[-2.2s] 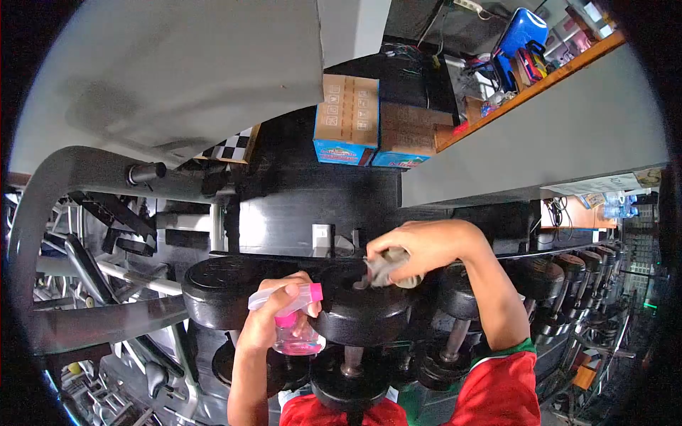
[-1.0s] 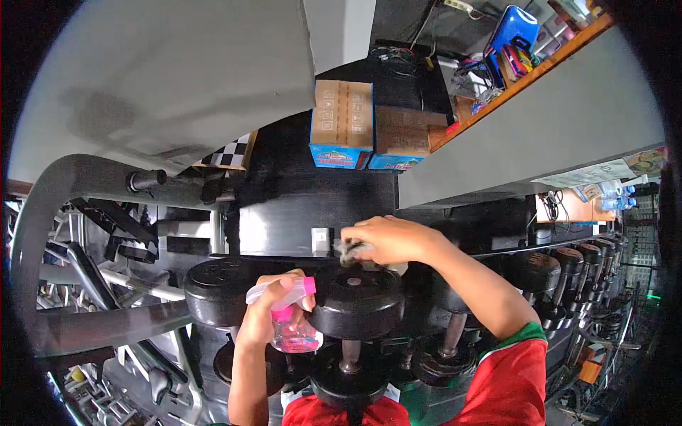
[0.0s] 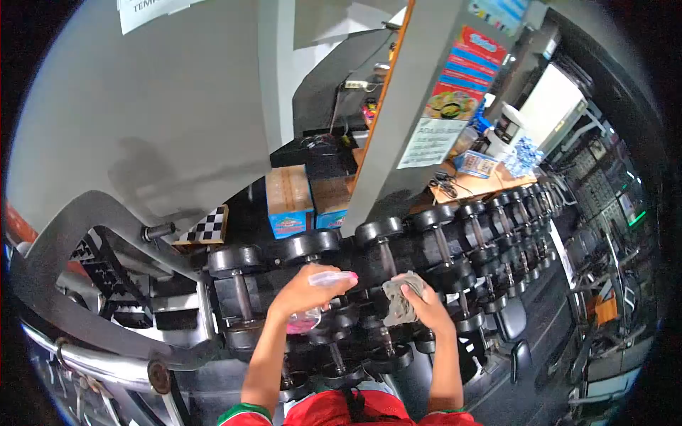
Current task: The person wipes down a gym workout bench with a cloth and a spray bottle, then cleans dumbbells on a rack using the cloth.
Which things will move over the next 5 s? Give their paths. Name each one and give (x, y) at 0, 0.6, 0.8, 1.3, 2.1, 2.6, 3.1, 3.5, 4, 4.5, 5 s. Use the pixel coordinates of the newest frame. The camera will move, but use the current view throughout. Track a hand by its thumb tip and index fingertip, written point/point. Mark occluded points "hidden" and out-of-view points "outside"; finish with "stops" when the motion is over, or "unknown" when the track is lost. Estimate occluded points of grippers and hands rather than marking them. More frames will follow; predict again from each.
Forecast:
clear spray bottle with pink nozzle: (307, 311) (350, 358) (360, 353) (386, 341) (378, 341) (376, 329) (377, 330) (376, 330) (377, 330) (372, 335) (365, 339)
gray cleaning cloth: (402, 298) (418, 371) (428, 362) (438, 324) (431, 294) (423, 287) (421, 291) (411, 295) (416, 291) stops
left hand: (354, 281)/(346, 292) (390, 324)/(380, 333) (395, 319)/(386, 327) (409, 306)/(402, 313) (397, 304)/(393, 313) (378, 294)/(377, 305) (378, 292)/(378, 304) (379, 292)/(378, 303) (378, 292)/(378, 303) (365, 298)/(370, 309) (353, 301)/(359, 314)
right hand: (403, 286)/(395, 282) (436, 359)/(431, 350) (434, 352)/(438, 337) (436, 322)/(439, 308) (431, 289)/(433, 278) (423, 288)/(423, 281) (419, 290)/(421, 284) (418, 282)/(410, 283) (414, 293)/(419, 284) (417, 295)/(421, 284) (394, 299)/(385, 295)

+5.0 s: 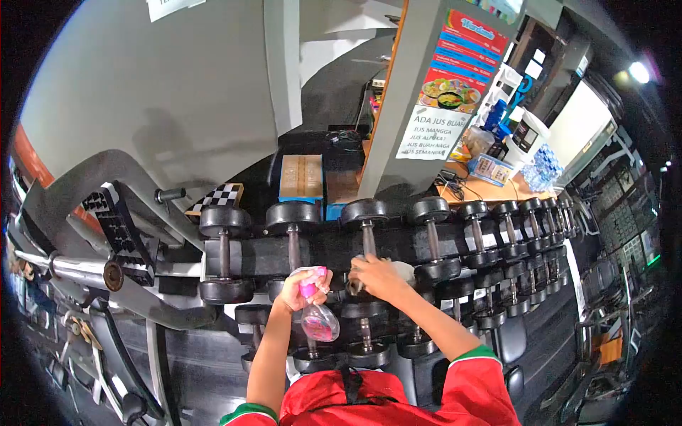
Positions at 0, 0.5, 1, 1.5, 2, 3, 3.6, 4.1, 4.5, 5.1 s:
gray cleaning cloth: (389, 274) (368, 263) (369, 266) (382, 283) (376, 308) (367, 303) (376, 300) (342, 306) (383, 300) (381, 311)
left hand: (310, 268)/(317, 284) (302, 265)/(310, 282) (307, 264)/(314, 282) (321, 269)/(325, 287) (338, 280)/(334, 297) (337, 277)/(331, 294) (337, 277)/(332, 295) (338, 276)/(330, 294) (333, 271)/(329, 290) (326, 265)/(326, 283)
right hand: (364, 283)/(356, 277) (337, 289)/(336, 283) (334, 290)/(334, 286) (386, 289)/(382, 280) (399, 294)/(395, 290) (382, 296)/(367, 290) (391, 289)/(383, 282) (359, 299)/(360, 296) (392, 293)/(386, 288) (381, 303)/(382, 296)

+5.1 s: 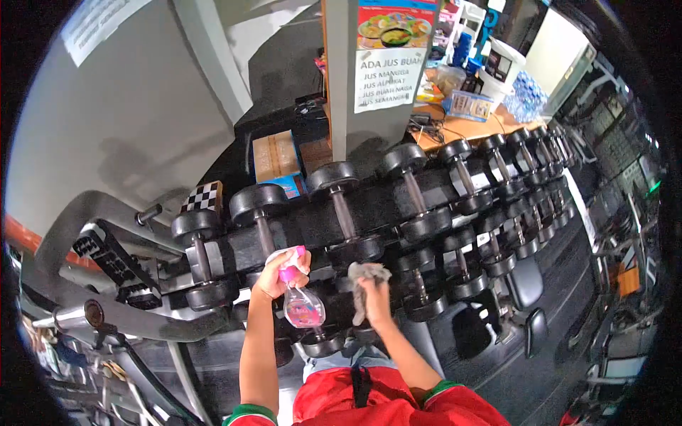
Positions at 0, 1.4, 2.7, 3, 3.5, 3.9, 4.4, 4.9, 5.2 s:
clear spray bottle with pink nozzle: (299, 295) (317, 263) (305, 263) (308, 264) (312, 272) (328, 263) (322, 266) (313, 269) (312, 266)
gray cleaning cloth: (364, 284) (369, 228) (357, 225) (357, 220) (365, 227) (386, 225) (378, 215) (344, 222) (343, 207)
left hand: (288, 248)/(294, 267) (328, 236)/(330, 247) (305, 239)/(311, 246) (300, 236)/(309, 245) (307, 241)/(313, 249) (332, 208)/(337, 222) (325, 214)/(330, 228) (325, 244)/(323, 242) (320, 240)/(322, 236)
right hand: (363, 276)/(363, 267) (365, 232)/(369, 224) (329, 241)/(330, 238) (334, 243)/(333, 238) (361, 233)/(363, 227) (381, 225)/(378, 218) (376, 219)/(376, 204) (353, 228)/(338, 217) (353, 206)/(334, 197)

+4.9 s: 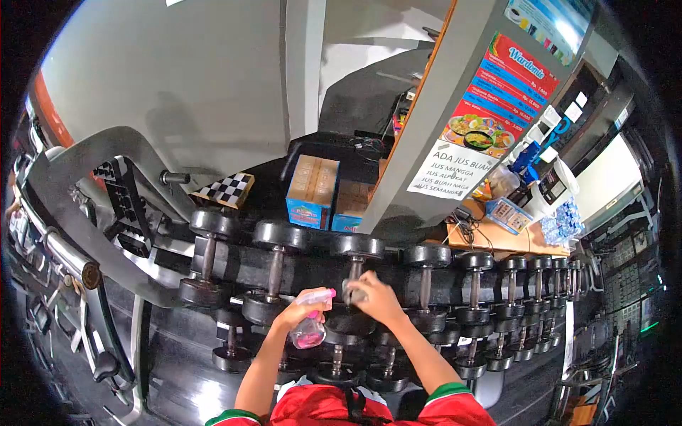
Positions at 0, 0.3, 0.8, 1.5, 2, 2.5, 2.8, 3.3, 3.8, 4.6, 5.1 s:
clear spray bottle with pink nozzle: (309, 324) (309, 321) (310, 324) (310, 323) (308, 323) (308, 324) (310, 312) (314, 288) (308, 285) (295, 285) (298, 285)
gray cleaning cloth: (354, 293) (359, 279) (374, 283) (351, 271) (343, 289) (360, 270) (379, 271) (382, 271) (356, 265) stops
left hand: (329, 307)/(328, 304) (327, 302)/(330, 299) (335, 310)/(330, 308) (329, 302)/(331, 301) (325, 300)/(331, 300) (317, 293)/(325, 293) (318, 280)/(324, 283) (318, 259)/(322, 262) (302, 258)/(307, 261) (290, 263)/(294, 267) (294, 263)/(297, 268)
right hand: (359, 301)/(351, 286) (368, 281)/(355, 267) (373, 282)/(376, 275) (360, 281)/(347, 264) (347, 304)/(344, 298) (373, 272)/(360, 261) (375, 270)/(385, 267) (375, 268)/(386, 267) (362, 262)/(361, 257) (326, 266)/(329, 266) (369, 261)/(357, 255)

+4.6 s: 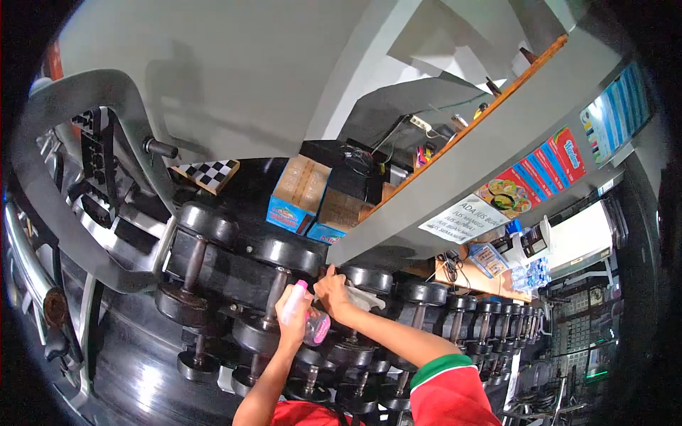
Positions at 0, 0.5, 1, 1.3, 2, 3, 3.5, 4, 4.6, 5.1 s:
clear spray bottle with pink nozzle: (310, 319) (313, 320) (342, 322) (351, 317) (348, 310) (335, 308) (331, 304) (327, 301) (324, 303) (327, 308)
gray cleaning cloth: (361, 298) (371, 300) (391, 334) (398, 336) (392, 284) (400, 288) (375, 278) (379, 283) (370, 278) (354, 279)
left hand: (308, 295)/(310, 299) (312, 295)/(312, 300) (380, 291)/(370, 299) (394, 285)/(373, 286) (363, 294)/(361, 294) (340, 289)/(340, 293) (342, 287)/(335, 293) (326, 281)/(330, 287) (322, 281)/(328, 287) (321, 280)/(329, 288)
right hand: (326, 291)/(329, 291) (385, 299)/(374, 292) (400, 321)/(398, 313) (414, 325)/(406, 318) (385, 291)/(397, 275) (400, 284)/(400, 278) (374, 284)/(382, 269) (337, 275)/(335, 272) (324, 271)/(326, 267) (369, 290)/(349, 276)

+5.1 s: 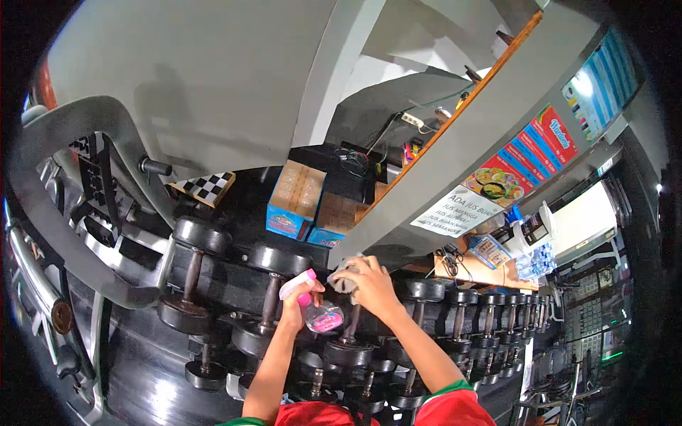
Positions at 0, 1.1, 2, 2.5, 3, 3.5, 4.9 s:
clear spray bottle with pink nozzle: (318, 310) (385, 380) (383, 387) (378, 381) (380, 381) (380, 380) (356, 386)
gray cleaning cloth: (344, 280) (438, 388) (433, 360) (438, 359) (413, 354) (420, 356) (417, 364)
left hand: (309, 283)/(319, 290) (422, 360)/(414, 363) (409, 364)/(403, 361) (402, 361)/(396, 358) (400, 363)/(394, 363) (399, 364)/(394, 364) (378, 370)/(374, 376)
right hand: (361, 290)/(339, 277) (452, 380)/(450, 374) (430, 365)/(436, 354) (439, 360)/(438, 354) (421, 345)/(409, 350) (429, 349)/(417, 348) (420, 366)/(418, 352)

